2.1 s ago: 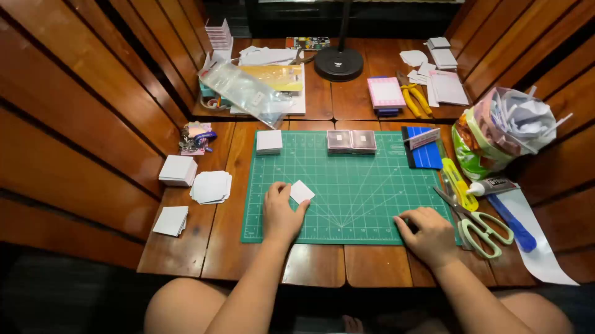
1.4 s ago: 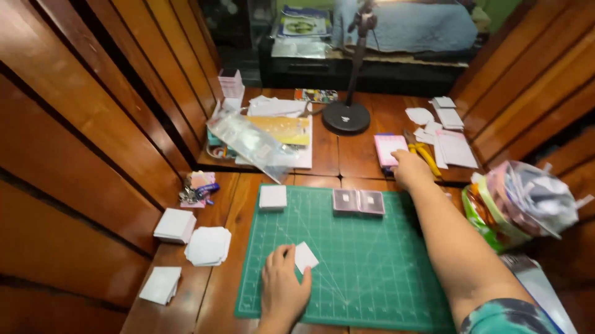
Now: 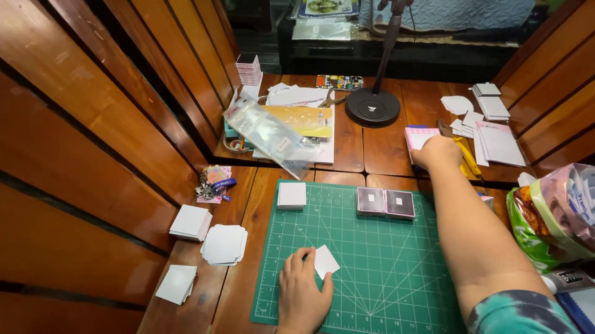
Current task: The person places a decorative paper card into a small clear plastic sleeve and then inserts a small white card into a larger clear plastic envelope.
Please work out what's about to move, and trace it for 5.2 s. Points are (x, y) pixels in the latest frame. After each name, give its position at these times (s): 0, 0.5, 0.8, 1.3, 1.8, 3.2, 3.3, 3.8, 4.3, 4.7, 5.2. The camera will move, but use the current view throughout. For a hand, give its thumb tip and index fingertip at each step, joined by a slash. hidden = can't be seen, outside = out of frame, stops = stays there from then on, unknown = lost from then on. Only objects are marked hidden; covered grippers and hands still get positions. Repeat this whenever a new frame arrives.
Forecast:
pink gingham-bordered card: (422, 140) (424, 141) (428, 131) (409, 289) (408, 317) (410, 305) (413, 306) (425, 309) (423, 325) stops
left hand: (328, 274)/(315, 251) (329, 273)/(316, 252) (329, 273)/(315, 250) (346, 278)/(331, 251) (365, 269)/(362, 267) (366, 286)/(357, 250) (364, 285)/(358, 250) (359, 278)/(359, 252) stops
right hand: (414, 153)/(430, 152) (421, 156)/(425, 156) (443, 140)/(443, 134) (418, 287)/(416, 281) (413, 287)/(420, 271) (399, 270)/(404, 259) (400, 271)/(404, 258) (399, 270)/(402, 258) (397, 271)/(401, 259) (393, 231)/(401, 211) (412, 222)/(402, 197)

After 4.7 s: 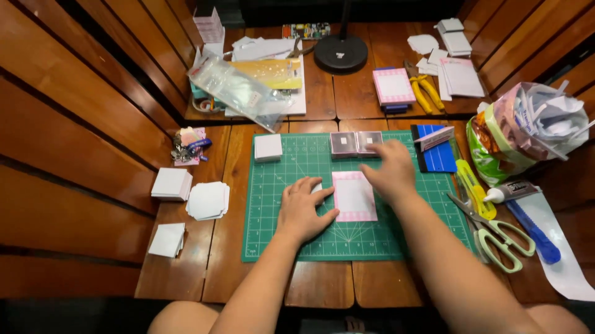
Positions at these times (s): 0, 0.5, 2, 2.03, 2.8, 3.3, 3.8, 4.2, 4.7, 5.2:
small pink card with black magnet back: (369, 140) (368, 141) (338, 197) stops
left hand: (336, 213)/(333, 191) (337, 211)/(333, 190) (330, 188)/(338, 188) stops
right hand: (362, 167)/(368, 147) (379, 158)/(370, 137) (337, 214)/(340, 194) (337, 215)/(341, 194) (336, 213)/(339, 193) (336, 213)/(340, 192) (336, 209)/(343, 192) (341, 190)/(340, 191) (339, 191)/(340, 195) (342, 195)/(340, 197)

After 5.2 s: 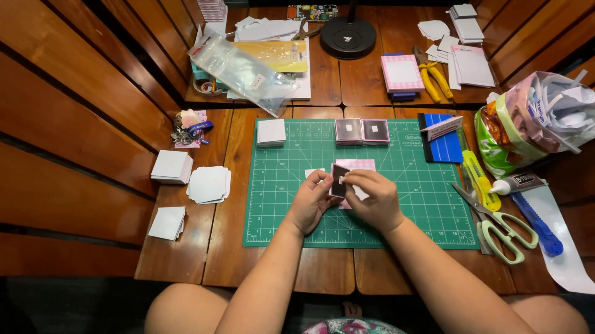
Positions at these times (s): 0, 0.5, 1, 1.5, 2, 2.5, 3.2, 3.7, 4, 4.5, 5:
left hand: (331, 177)/(331, 181) (335, 179)/(334, 181) (320, 170)/(332, 176) (317, 169)/(328, 174) (319, 170)/(328, 175) (320, 170)/(328, 176) (321, 172)/(328, 177) (321, 170)/(329, 175) (321, 169)/(329, 174) (321, 172)/(328, 177) (315, 170)/(327, 170)
right hand: (346, 182)/(343, 183) (347, 181)/(341, 178) (344, 186)/(332, 179) (337, 185)/(333, 179) (337, 182)/(334, 182) (336, 181)/(336, 177) (338, 181)/(339, 180) (339, 182)/(340, 180) (337, 180)/(336, 178) (338, 177)/(338, 177) (345, 179)/(344, 177)

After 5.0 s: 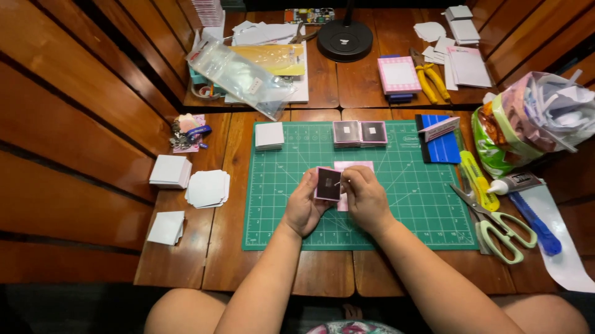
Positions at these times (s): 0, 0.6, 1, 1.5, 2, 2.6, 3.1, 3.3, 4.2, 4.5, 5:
small white square pad: (314, 181) (314, 181) (314, 181) (314, 181) (314, 181) (314, 181) (327, 179) (334, 179) (338, 181) (335, 178) (334, 177)
small pink card with black magnet back: (328, 184) (330, 185) (329, 184) (328, 186) (333, 180) (312, 159) (317, 156) (307, 158) (328, 176) stops
left hand: (313, 173)/(325, 172) (317, 174)/(330, 173) (316, 173)/(328, 173) (315, 177)/(324, 168) (318, 177)/(328, 157) (296, 158)/(302, 150) (305, 155)/(306, 157) (302, 154)/(300, 157) (332, 171)/(315, 169) (344, 173)/(317, 169) (339, 172)/(326, 168)
right hand: (343, 181)/(342, 179) (588, 98)/(587, 98) (567, 104)/(574, 100) (425, 154)/(431, 150) (363, 193)/(341, 199) (330, 201)/(329, 183) (315, 190)/(316, 171) (330, 181)/(329, 170) (341, 183)/(338, 173) (350, 178)/(349, 172) (344, 182)/(346, 174)

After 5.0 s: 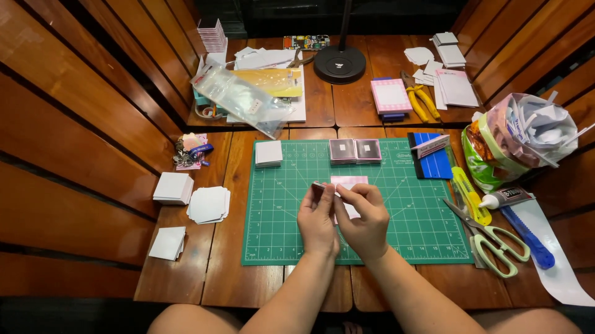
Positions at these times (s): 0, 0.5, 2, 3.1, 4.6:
small white square pad: (325, 188) hidden (347, 213) (360, 226) (393, 207)
small pink card with black magnet back: (323, 186) (321, 178) (347, 215) (359, 228) (391, 207)
left hand: (333, 186)/(321, 182) (337, 189)/(305, 164) (341, 231)/(344, 204) (353, 242)/(357, 221) (338, 210)/(334, 181)
right hand: (338, 195)/(339, 187) (353, 192)/(355, 181) (358, 229)/(353, 210) (369, 243)/(363, 223) (399, 224)/(398, 204)

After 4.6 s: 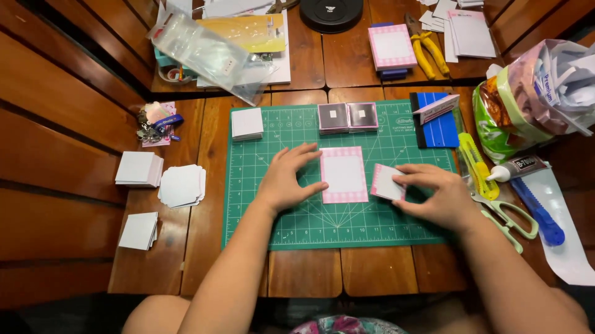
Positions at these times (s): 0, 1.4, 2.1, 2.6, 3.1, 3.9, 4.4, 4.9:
small white square pad: (390, 183) (344, 173) stops
small pink card with black magnet back: (388, 183) (341, 173) stops
left hand: (328, 188)/(323, 154) (322, 191)/(323, 163) (321, 188)/(323, 163) (322, 189)/(323, 163) (321, 189)/(323, 163) (320, 190)/(323, 163) (332, 193)/(333, 165) (330, 191)/(326, 145)
right hand: (396, 201)/(396, 180) (354, 190)/(347, 170) (353, 190)/(347, 170) (354, 190)/(346, 169) (354, 190)/(346, 169) (354, 189)/(346, 170) (354, 190)/(347, 170) (355, 192)/(345, 154)

